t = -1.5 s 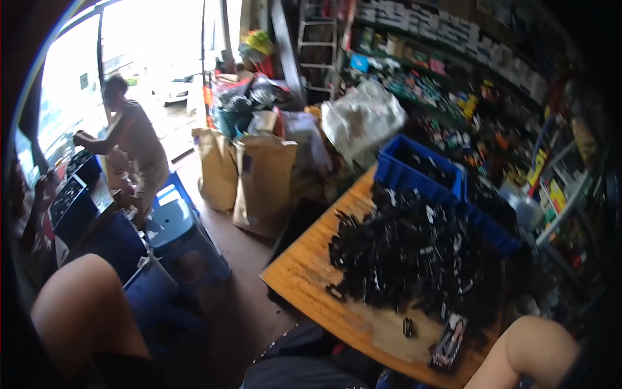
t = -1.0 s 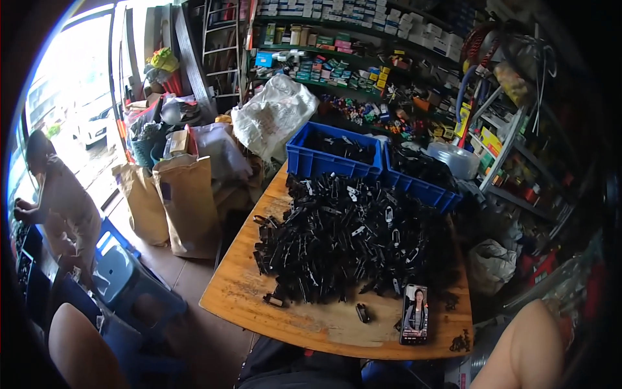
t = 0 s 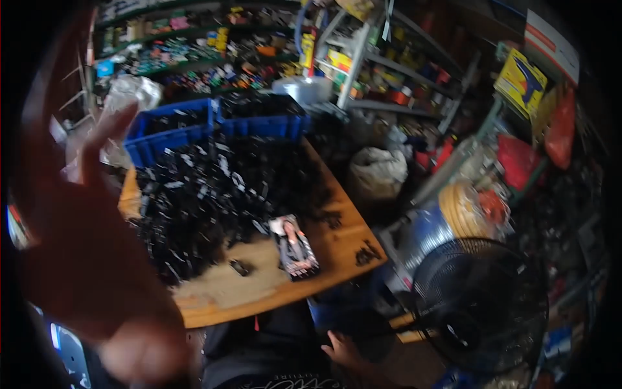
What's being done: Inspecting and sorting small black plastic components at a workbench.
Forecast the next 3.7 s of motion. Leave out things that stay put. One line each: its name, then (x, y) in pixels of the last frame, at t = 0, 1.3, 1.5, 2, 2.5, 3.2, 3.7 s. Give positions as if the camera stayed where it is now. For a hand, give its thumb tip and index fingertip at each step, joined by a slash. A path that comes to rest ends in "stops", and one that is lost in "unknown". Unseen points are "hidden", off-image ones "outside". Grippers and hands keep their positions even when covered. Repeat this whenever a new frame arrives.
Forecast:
left hand: (189, 263)/(54, 91) (171, 301)/(173, 296) (237, 359)/(244, 354) (228, 376)/(231, 376) (231, 367)/(233, 367) (216, 358)/(221, 358) (239, 361)/(241, 357)
right hand: (323, 345)/(326, 334) (314, 333)/(315, 332) (290, 333)/(296, 326) (296, 369)/(299, 365) (315, 290)/(321, 285) (299, 321)/(304, 317) (267, 279)/(267, 272)

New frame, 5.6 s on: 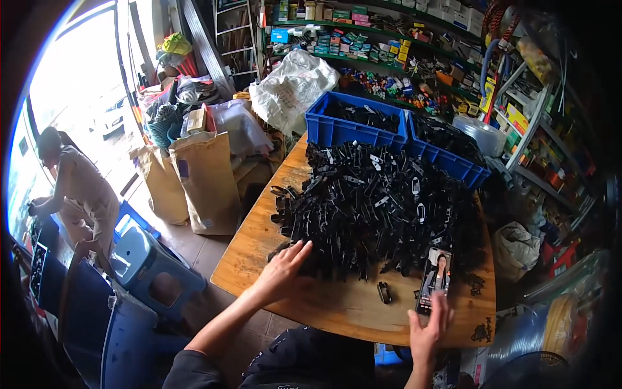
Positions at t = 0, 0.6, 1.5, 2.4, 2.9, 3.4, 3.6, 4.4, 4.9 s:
left hand: (307, 277)/(307, 243) (285, 191)/(280, 180) (289, 289)/(295, 296) (217, 279)/(221, 287) (168, 281)/(159, 254) (270, 378)/(257, 334) (343, 263)/(356, 240) (339, 209)/(353, 202) (343, 209)/(336, 149)
right hand: (408, 317)/(433, 294) (370, 303)/(370, 292) (390, 306)/(394, 298) (379, 357)/(383, 350) (340, 366)/(330, 346) (374, 327)/(374, 316) (380, 299)/(391, 283) (358, 286)/(364, 275) (512, 290)/(503, 270)

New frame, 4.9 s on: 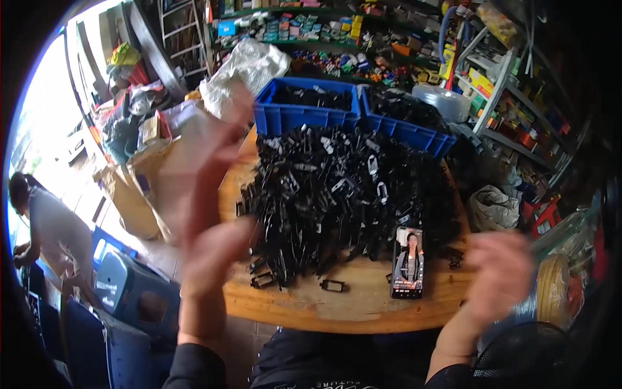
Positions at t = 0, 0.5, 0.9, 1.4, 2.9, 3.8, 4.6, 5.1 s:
black plastic clip: (334, 286) (334, 286) (332, 272) (329, 255) (318, 246) (318, 250) (300, 221) (316, 241)
left hand: (263, 212)/(244, 141) (183, 307)/(182, 222) (323, 295)/(342, 287) (326, 245)/(344, 233) (324, 240)/(330, 224) (328, 240)/(332, 222) (300, 217)/(304, 201) (319, 236)/(323, 215)
right hand: (494, 281)/(480, 256) (495, 286)/(499, 260) (449, 268)/(451, 263) (377, 255)/(384, 247) (355, 251)/(360, 247) (365, 241)/(363, 239) (331, 244)/(332, 228) (350, 242)/(352, 234)

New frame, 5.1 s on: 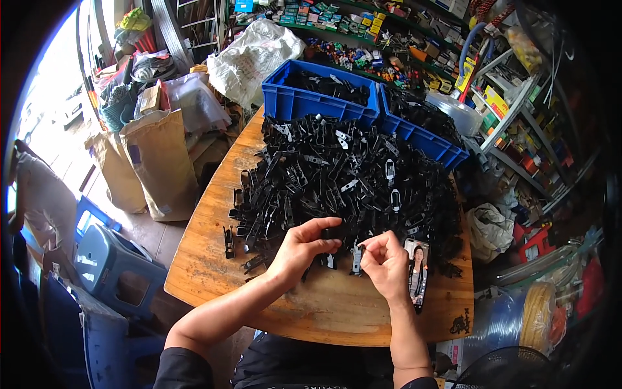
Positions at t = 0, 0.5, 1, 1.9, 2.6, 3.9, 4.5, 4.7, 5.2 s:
black plastic clip: (328, 247) (330, 253) (332, 254) (311, 266) hidden (286, 314) (269, 309) (271, 309) (280, 308)
black plastic clip: (358, 258) (349, 241) (342, 244) (318, 234) (334, 241) (304, 290) (286, 276) (288, 275) (297, 273)
left hand: (332, 242)/(338, 220) (337, 251)/(342, 228) (338, 245)/(338, 229) (329, 236)/(332, 238) (339, 255)/(339, 238) (299, 292)/(303, 280) (280, 287)/(282, 264) (282, 287)/(284, 263) (294, 287)/(297, 262)
right hand: (362, 251)/(365, 244) (360, 247)/(362, 247) (352, 250)/(358, 245) (352, 248)/(356, 235) (446, 273)/(452, 272) (340, 291)/(349, 273) (342, 289)/(341, 280) (360, 257)/(366, 243) (369, 264)/(370, 255)

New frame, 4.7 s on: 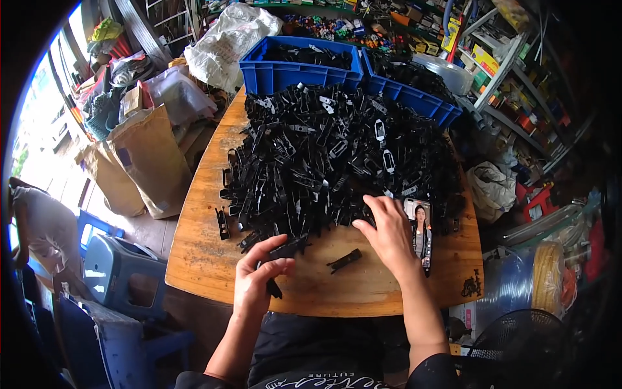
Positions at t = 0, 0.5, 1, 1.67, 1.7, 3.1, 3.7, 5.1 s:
black plastic clip: (273, 287) (283, 284) (300, 292) (283, 289) (289, 288) (295, 293) (293, 288) (281, 267)
black plastic clip: (287, 249) (296, 246) (309, 262) (270, 261) (278, 261) (299, 261) (308, 252) (290, 241)
left hand: (282, 262)/(282, 237) (294, 261)/(295, 234) (321, 274)/(316, 245) (287, 266)/(282, 252) (296, 271)/(290, 251) (306, 267)/(303, 250) (305, 267)/(305, 242) (283, 227)/(286, 219)
right hand: (360, 223)/(365, 208) (370, 228)/(370, 219) (338, 268)/(341, 254) (333, 268)/(333, 255) (333, 266)/(336, 251) (332, 251)/(337, 232) (339, 271)/(344, 260) (319, 284)/(322, 248)

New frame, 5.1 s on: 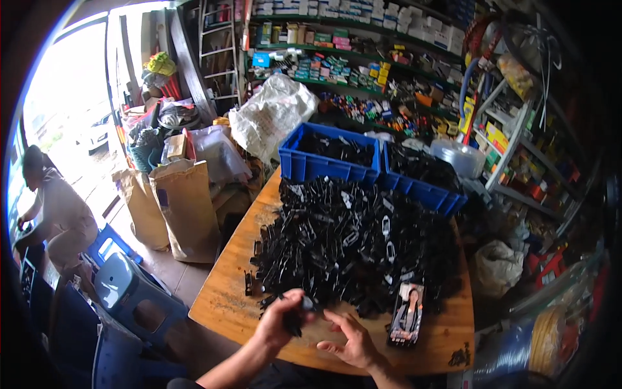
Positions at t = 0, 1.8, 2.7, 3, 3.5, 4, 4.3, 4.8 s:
black plastic clip: hidden (293, 303) (341, 281) (344, 291) (304, 259) (313, 262) (306, 262) (317, 266)
left hand: (300, 294)/(303, 289) (281, 304)/(292, 289) (327, 281)/(335, 271) (337, 296)/(344, 283) (294, 262)/(297, 248) (304, 269)/(307, 253) (300, 270)/(303, 252) (307, 274)/(312, 257)
right hand: (320, 342)/(328, 314) (447, 302)/(448, 299) (353, 296)/(359, 289) (354, 295)/(360, 289) (333, 302)/(337, 289) (330, 320)/(323, 311) (347, 291)/(345, 281) (360, 278)/(364, 271)

